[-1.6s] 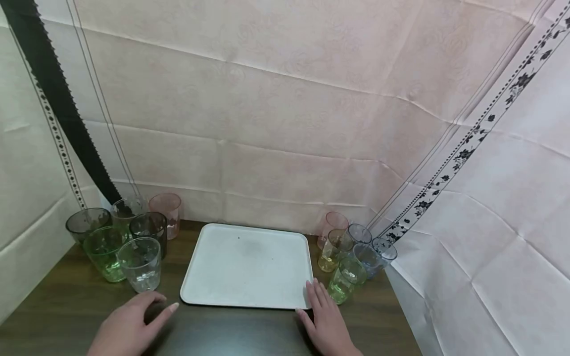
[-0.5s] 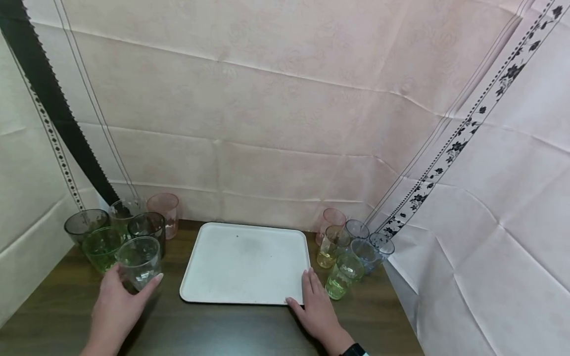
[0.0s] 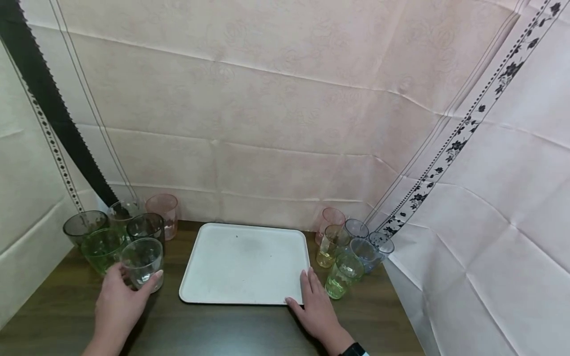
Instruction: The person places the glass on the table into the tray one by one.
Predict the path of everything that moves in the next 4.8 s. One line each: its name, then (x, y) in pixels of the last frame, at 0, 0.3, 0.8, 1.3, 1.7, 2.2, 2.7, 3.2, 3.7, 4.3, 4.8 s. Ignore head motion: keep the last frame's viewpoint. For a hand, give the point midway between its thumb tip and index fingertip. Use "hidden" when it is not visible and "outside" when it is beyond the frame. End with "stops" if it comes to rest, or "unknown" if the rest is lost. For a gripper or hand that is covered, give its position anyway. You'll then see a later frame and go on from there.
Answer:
clear faceted glass: (144, 266) (147, 267) (162, 259) (186, 243) (198, 232) (205, 218) (208, 218) stops
left hand: (139, 267) (142, 268) (157, 261) (183, 245) (195, 233) (203, 224) (206, 219) (206, 219) (207, 220) (199, 231) (186, 255)

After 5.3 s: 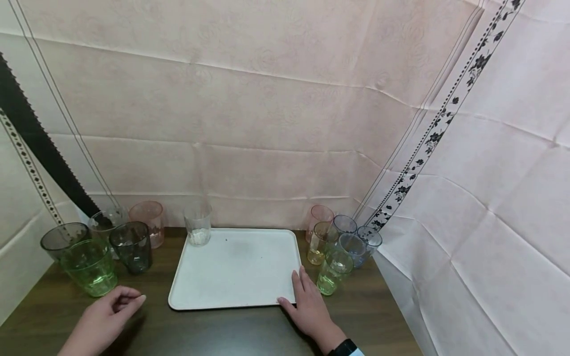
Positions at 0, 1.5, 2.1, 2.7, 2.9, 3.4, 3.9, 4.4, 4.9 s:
green faceted glass: (90, 268) (91, 267) (91, 268) (88, 274) (90, 275) (118, 271) (153, 259) (181, 249) (188, 246)
left hand: (141, 294) (83, 264) (82, 263) (77, 267) (81, 268) (110, 262) (147, 250) (176, 241) (183, 242)

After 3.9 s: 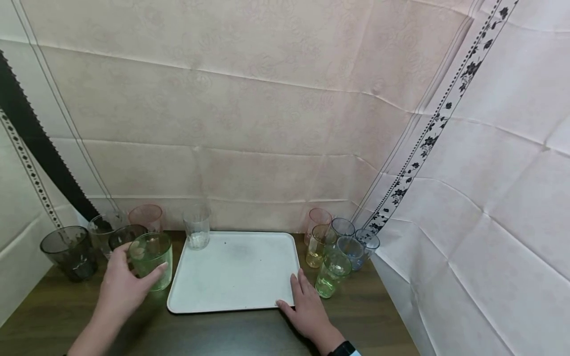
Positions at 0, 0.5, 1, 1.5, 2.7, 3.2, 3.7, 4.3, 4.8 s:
green faceted glass: (152, 261) (180, 251) (187, 249) stops
left hand: (147, 253) (175, 244) (182, 244) (187, 244) (176, 260) (131, 276) (74, 281) (53, 257) (62, 253)

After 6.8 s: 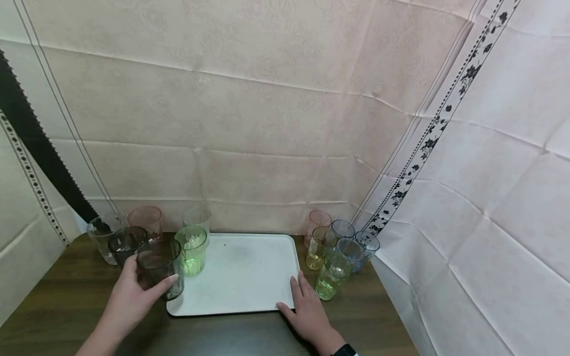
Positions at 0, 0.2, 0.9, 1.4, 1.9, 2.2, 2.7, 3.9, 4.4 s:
dark gray faceted glass: (162, 270) (172, 265) (184, 273) (184, 275) stops
left hand: (161, 263) (171, 260) (182, 270) unknown

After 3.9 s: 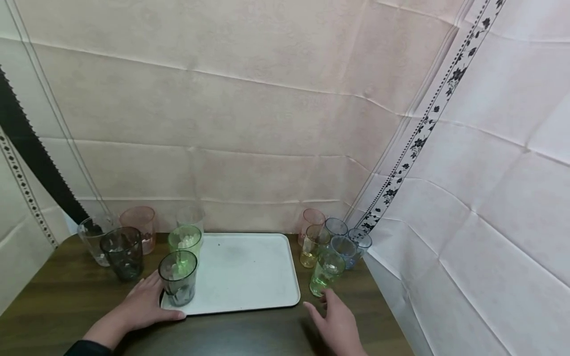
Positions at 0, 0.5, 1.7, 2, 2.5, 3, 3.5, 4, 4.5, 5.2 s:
light green smooth glass: (327, 273) (328, 273) (322, 271) (311, 269) (280, 254) (247, 240) (229, 231) (224, 227) stops
right hand: (309, 298) (330, 275) (323, 266) (312, 262) (280, 248) (247, 232) (229, 222) (223, 219) (221, 220) (234, 230)

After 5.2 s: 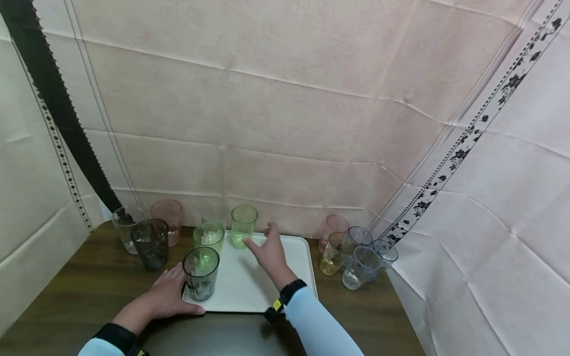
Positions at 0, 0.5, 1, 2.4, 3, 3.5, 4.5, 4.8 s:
clear smooth glass: (360, 268) (360, 268) (360, 268) (360, 267) (362, 272) (352, 277) (293, 265) (279, 261)
right hand: (255, 230) (300, 269) (347, 288) (361, 265) (363, 270) (352, 275) (294, 264) (278, 260)

